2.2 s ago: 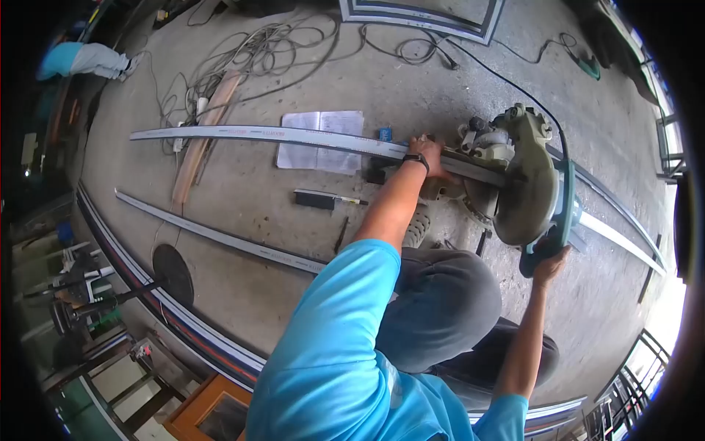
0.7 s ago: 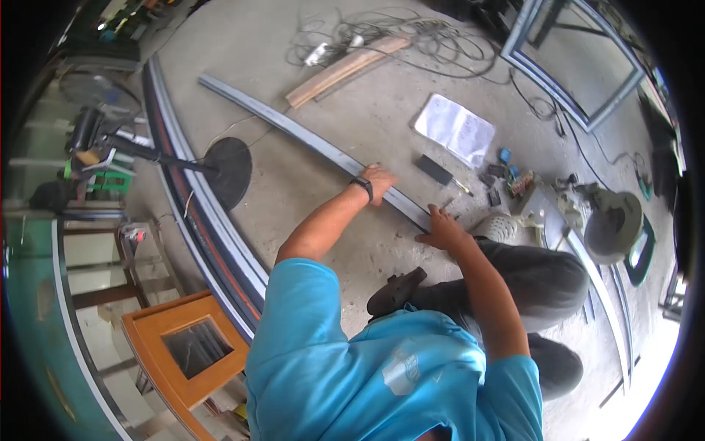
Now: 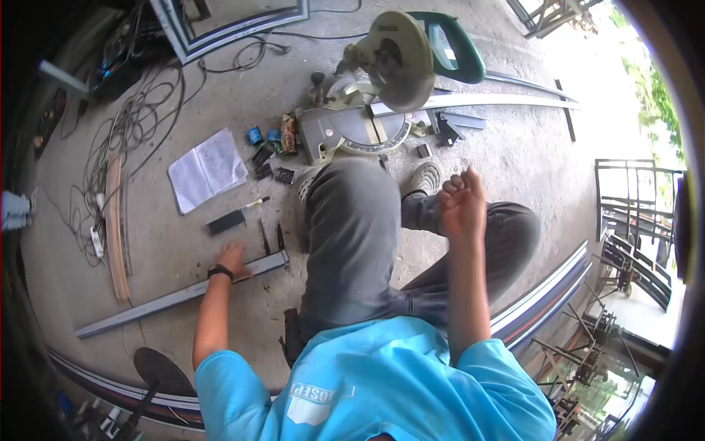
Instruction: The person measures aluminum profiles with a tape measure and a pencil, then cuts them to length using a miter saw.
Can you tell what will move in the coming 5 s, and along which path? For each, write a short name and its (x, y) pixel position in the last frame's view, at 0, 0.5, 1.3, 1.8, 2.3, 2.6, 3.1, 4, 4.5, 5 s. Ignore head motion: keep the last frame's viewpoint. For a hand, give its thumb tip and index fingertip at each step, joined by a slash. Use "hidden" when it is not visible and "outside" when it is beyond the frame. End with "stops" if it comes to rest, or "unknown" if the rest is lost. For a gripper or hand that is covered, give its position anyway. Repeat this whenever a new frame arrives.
long aluminum profile: (485, 99) (466, 84) (356, 129) stops
dark pencil: (280, 236) (280, 236) (280, 236) (265, 202) hidden hidden hidden hidden hidden hidden
left hand: (252, 268)/(245, 247) (381, 112)/(380, 118) (250, 223)/(243, 226) (274, 207)/(267, 204) unknown
right hand: (469, 170)/(460, 177) (363, 219)/(371, 204) unknown

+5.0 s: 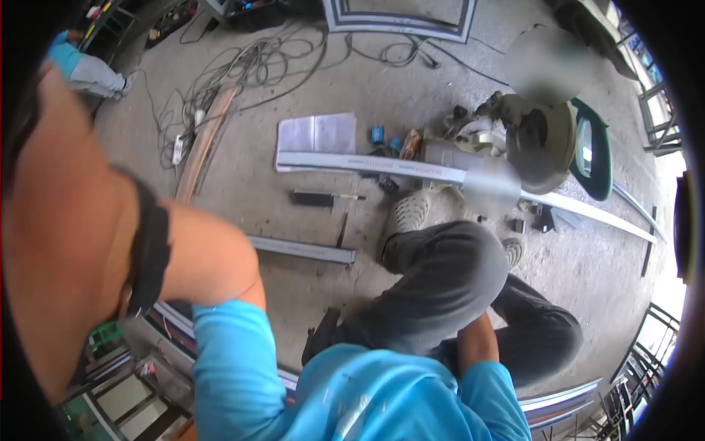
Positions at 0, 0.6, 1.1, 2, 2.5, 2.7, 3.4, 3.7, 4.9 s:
long aluminum profile: (468, 179) (468, 179) (483, 178) (383, 176) stops
tape measure with yellow blade: hidden hidden (461, 233) (465, 222) (450, 213) (416, 206) (436, 213) (436, 215) (465, 210)
dark pencil: hidden hidden hidden hidden hidden hidden hidden (358, 201) (274, 182)

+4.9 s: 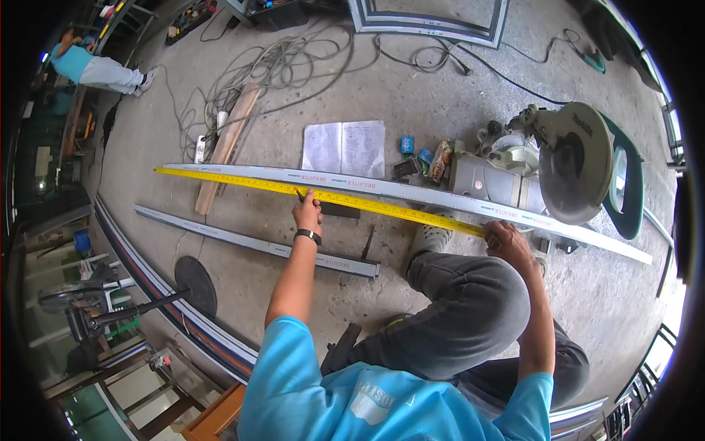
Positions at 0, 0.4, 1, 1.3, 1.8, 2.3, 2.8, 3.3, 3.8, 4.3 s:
long aluminum profile: (413, 192) (413, 192) (413, 192) (413, 192) (508, 210) (444, 194) (439, 189) (421, 182) (391, 182) (401, 182)
tape measure with yellow blade: (493, 236) (494, 233) (483, 229) (491, 228) (490, 212) (510, 218) (513, 219) (513, 215) (493, 209) (492, 210)
dark pencil: (300, 195) (310, 195) (302, 191) (318, 189) hidden hidden hidden hidden (405, 189) (384, 181)
left hand: (313, 190)/(315, 199) (322, 190)/(323, 196) (314, 186)/(317, 192) (328, 188)/(331, 195) (409, 205)/(418, 181) (329, 189)/(333, 164) (377, 191)/(383, 173) (384, 192)/(389, 172) (407, 199)/(402, 178) (401, 196)/(419, 173)
right hand: (491, 251)/(489, 229) (492, 248)/(490, 225) (486, 244)/(483, 224) (493, 239)/(488, 226) (491, 225)/(486, 208) (510, 226)/(506, 211) (514, 225)/(510, 212) (515, 228)/(510, 207) (496, 224)/(485, 203) (496, 225)/(485, 203)

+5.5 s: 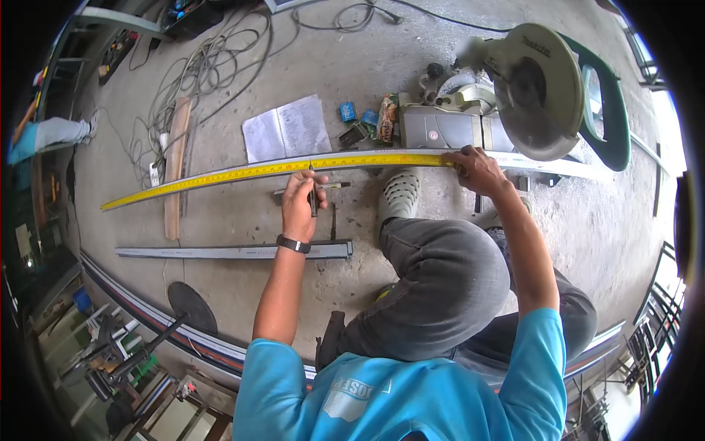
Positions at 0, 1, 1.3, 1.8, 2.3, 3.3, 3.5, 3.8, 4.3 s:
dark pencil: (313, 193) (363, 147) (364, 146) (367, 130) (364, 131) (381, 132) (384, 133) (402, 136) (391, 129)
left hand: (312, 178)/(312, 170) (381, 147)/(380, 147) (381, 147)/(379, 145) (385, 138)/(379, 146) (383, 142)/(378, 144) (397, 145)/(390, 146) (401, 147)/(395, 147) (418, 148)/(412, 147) (404, 144)/(398, 144)

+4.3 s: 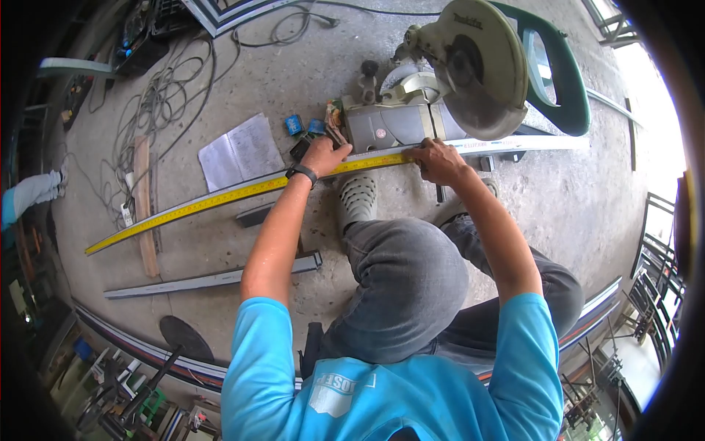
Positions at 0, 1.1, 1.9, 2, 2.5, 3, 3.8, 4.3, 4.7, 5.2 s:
tape measure with yellow blade: (418, 157) (416, 158) (418, 157) (416, 157) (416, 157) (416, 157) (414, 156) (420, 183) (386, 203) (396, 194)
dark pencil: (335, 136) (331, 142) (339, 143) (337, 140) (335, 139) (334, 139) (330, 142) (237, 205) (178, 255) (251, 244)
left hand: (350, 148)/(344, 149) (347, 152)/(342, 153) (346, 152)/(340, 154) (346, 151)/(339, 152) (347, 151)/(340, 152) (347, 149)/(341, 149) (344, 148)/(338, 146) (187, 216)/(199, 211) (173, 228)/(179, 221) (343, 213)/(344, 209)

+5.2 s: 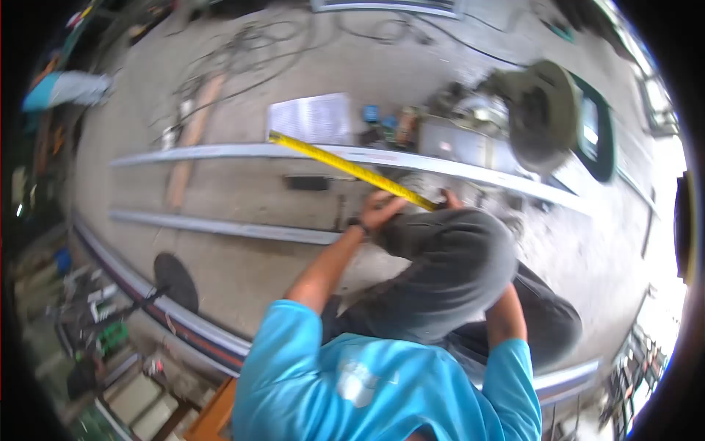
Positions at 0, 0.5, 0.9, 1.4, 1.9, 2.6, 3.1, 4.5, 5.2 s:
long aluminum profile: (363, 155) (406, 158) (445, 131) (446, 127) stops
dark pencil: (304, 201) (363, 216) (363, 216) (363, 216) (363, 216) hidden hidden hidden hidden
miter saw with green handle: (544, 117) (544, 117) (544, 117) (544, 131) (527, 150) (523, 151) stops
left hand: (399, 202)/(399, 199) (331, 167)/(328, 141) (431, 140)/(417, 111) (435, 144)/(430, 111) (437, 144)/(432, 113) (444, 145)/(433, 112) stops
right hand: (442, 215)/(446, 200) (433, 230)/(439, 216) (577, 136)/(585, 121) (609, 118)/(593, 130) (593, 178)/(564, 170) (583, 185)/(556, 183) (580, 188)/(554, 184) (577, 190)/(551, 187) (574, 193)/(549, 189)

